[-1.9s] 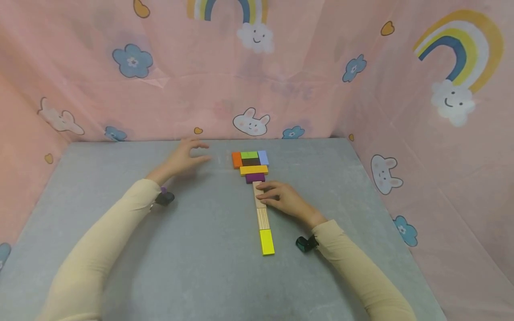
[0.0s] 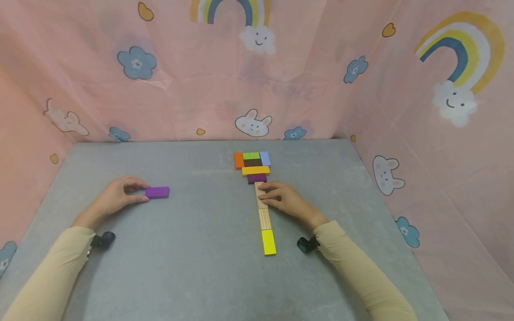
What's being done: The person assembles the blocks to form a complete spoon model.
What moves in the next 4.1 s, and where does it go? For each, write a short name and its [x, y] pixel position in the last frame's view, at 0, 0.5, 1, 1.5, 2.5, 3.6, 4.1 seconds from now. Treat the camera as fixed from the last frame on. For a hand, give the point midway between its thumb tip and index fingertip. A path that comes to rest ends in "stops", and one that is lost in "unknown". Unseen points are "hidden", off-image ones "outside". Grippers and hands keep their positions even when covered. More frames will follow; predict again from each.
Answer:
purple rectangular block: [157, 192] [161, 189] [179, 175] [210, 152] [249, 144] [250, 148] [251, 149]
left hand: [158, 192] [162, 188] [182, 175] [212, 153] [250, 144] stops

